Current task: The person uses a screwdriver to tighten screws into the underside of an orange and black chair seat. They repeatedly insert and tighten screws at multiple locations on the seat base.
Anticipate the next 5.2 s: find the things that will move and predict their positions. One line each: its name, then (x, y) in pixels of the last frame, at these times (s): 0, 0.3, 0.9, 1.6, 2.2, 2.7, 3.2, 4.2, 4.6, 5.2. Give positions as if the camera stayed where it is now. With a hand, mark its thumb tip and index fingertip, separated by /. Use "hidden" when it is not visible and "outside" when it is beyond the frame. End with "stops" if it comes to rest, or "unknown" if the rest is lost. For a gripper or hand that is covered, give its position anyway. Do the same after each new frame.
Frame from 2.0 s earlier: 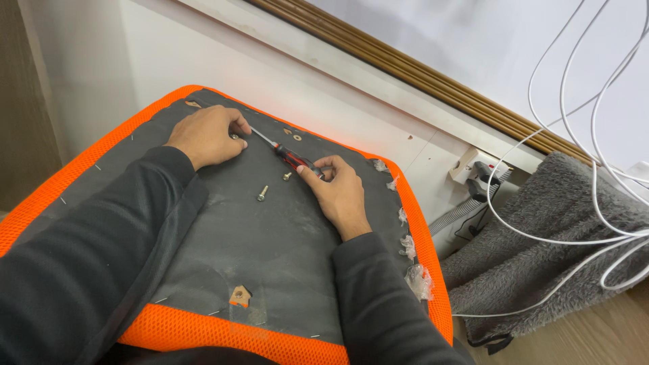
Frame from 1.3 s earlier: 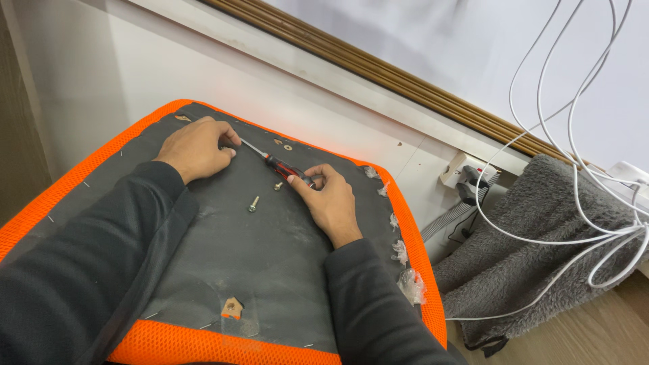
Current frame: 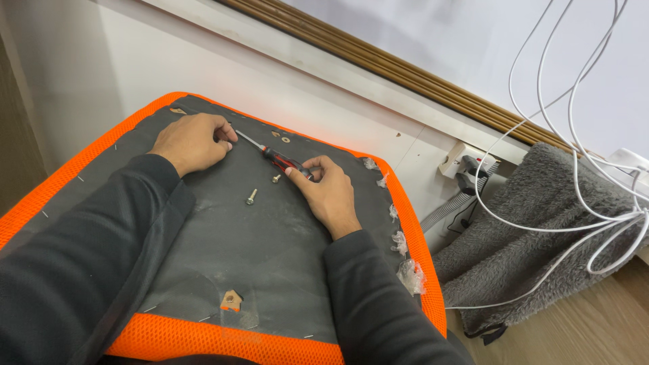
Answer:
red and black screwdriver: (275, 158) (275, 157) (276, 158) (275, 158) (275, 160) (275, 160) (275, 161) (286, 115) (271, 110) (261, 101)
right hand: (288, 172)/(305, 171) (289, 172)/(305, 171) (290, 171)/(306, 171) (289, 172)/(306, 171) (289, 173)/(305, 173) (289, 174)/(305, 173) (289, 180)/(306, 171) (307, 97)/(323, 87) (289, 88)/(307, 74) (272, 73)/(295, 52)

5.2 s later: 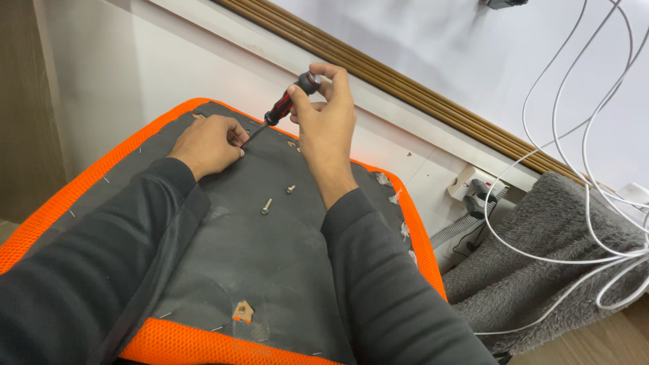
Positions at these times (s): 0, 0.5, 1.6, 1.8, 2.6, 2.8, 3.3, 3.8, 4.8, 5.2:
red and black screwdriver: (278, 111) (271, 106) (267, 103) (268, 104) (269, 104) (273, 101) (278, 97) (276, 96) (283, 106) (281, 106)
left hand: (239, 154)/(241, 144) (240, 156)/(242, 139) (232, 153)/(246, 142) (247, 158)/(241, 135) (243, 155)/(239, 143) (245, 152)/(245, 145) (259, 157)/(264, 153) stops
right hand: (291, 85)/(314, 66) (277, 101)/(302, 58) (271, 98)/(294, 53) (274, 97)/(297, 53) (270, 87)/(294, 54) (274, 77)/(304, 45) (270, 79)/(295, 44) (272, 83)/(291, 42) (288, 78)/(306, 48) (287, 80)/(303, 47)

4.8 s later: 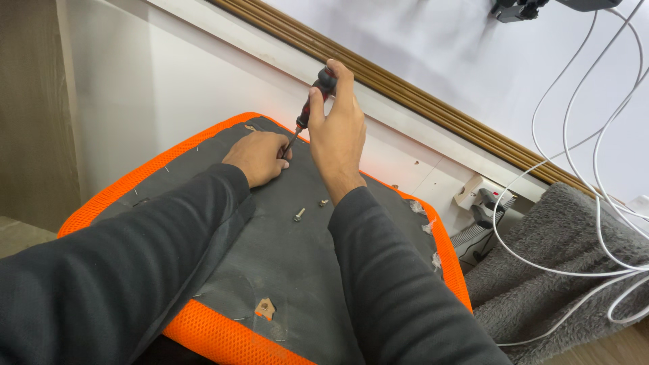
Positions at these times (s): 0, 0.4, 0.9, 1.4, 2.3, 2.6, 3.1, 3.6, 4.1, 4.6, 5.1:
red and black screwdriver: (307, 113) (305, 113) (308, 114) (313, 116) (314, 117) (314, 121) (335, 131) (353, 174) (349, 173) (346, 173) (341, 172)
left hand: (284, 166)/(282, 160) (282, 163)/(286, 158) (280, 162)/(286, 157) (280, 161)/(286, 157) (270, 163)/(280, 149) (267, 158)/(279, 152) (279, 162)/(279, 153) (280, 167)/(273, 152) (281, 166)/(273, 157) (276, 165)/(275, 164) (274, 165)/(278, 167)
right hand: (313, 86)/(331, 59) (312, 88)/(328, 58) (317, 92)/(335, 63) (320, 99)/(342, 71) (321, 107)/(350, 68) (315, 104)/(349, 74) (343, 119)/(381, 102) (363, 173)/(393, 173) (360, 171)/(385, 173) (357, 171)/(382, 171) (349, 172)/(377, 169)

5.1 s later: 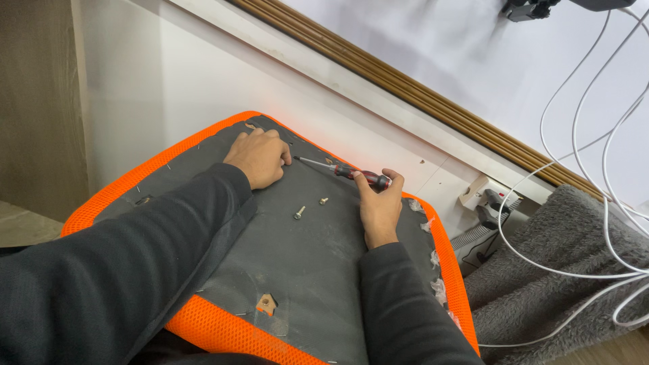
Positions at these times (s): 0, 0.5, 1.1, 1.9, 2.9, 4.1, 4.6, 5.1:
red and black screwdriver: (348, 172) (341, 171) (338, 171) (331, 168) (334, 165) (328, 155) (322, 149) (322, 146)
left hand: (281, 164)/(286, 166) (280, 162)/(278, 161) (275, 162)/(289, 154) (281, 162)/(281, 141) (270, 160)/(285, 148) (274, 160)/(277, 147) (263, 164)/(273, 153) (264, 161)/(273, 155)
right hand: (356, 173)/(384, 170) (347, 178)/(376, 171) (343, 180)/(373, 169) (336, 178)/(354, 174) (339, 173)/(353, 175) (346, 151)/(360, 145) (337, 144)/(354, 133) (337, 141)/(354, 130)

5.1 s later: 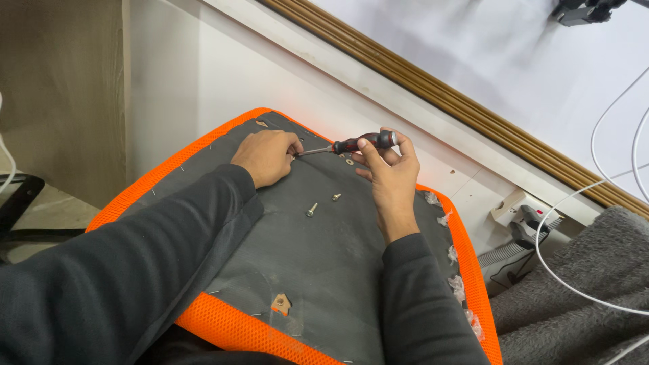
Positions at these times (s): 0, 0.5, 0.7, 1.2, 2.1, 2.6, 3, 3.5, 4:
red and black screwdriver: (346, 146) (346, 141) (345, 136) (336, 130) (324, 114) stops
right hand: (362, 142)/(380, 130) (361, 132)/(379, 121) (360, 126)/(379, 115) (347, 120)/(367, 104) (336, 96)/(352, 68) stops

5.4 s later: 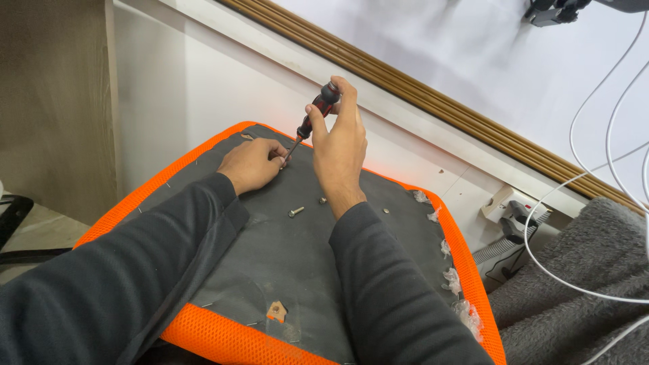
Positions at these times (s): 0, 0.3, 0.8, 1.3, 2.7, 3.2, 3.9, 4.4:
red and black screwdriver: (308, 123) (306, 123) (312, 125) (308, 124) (303, 122) (306, 124) (351, 173) (345, 174)
left hand: (282, 161)/(283, 161) (284, 160)/(283, 159) (286, 155)/(283, 164) (285, 153)/(283, 165) (288, 160)/(279, 160) (284, 167)/(282, 165) (276, 166)/(285, 155) (306, 166)/(302, 160)
right hand: (312, 110)/(336, 81) (315, 116)/(337, 83) (321, 103)/(347, 73) (317, 110)/(339, 78) (309, 105)/(330, 78) (306, 107)/(337, 88) (376, 168)/(391, 169) (367, 169)/(381, 169)

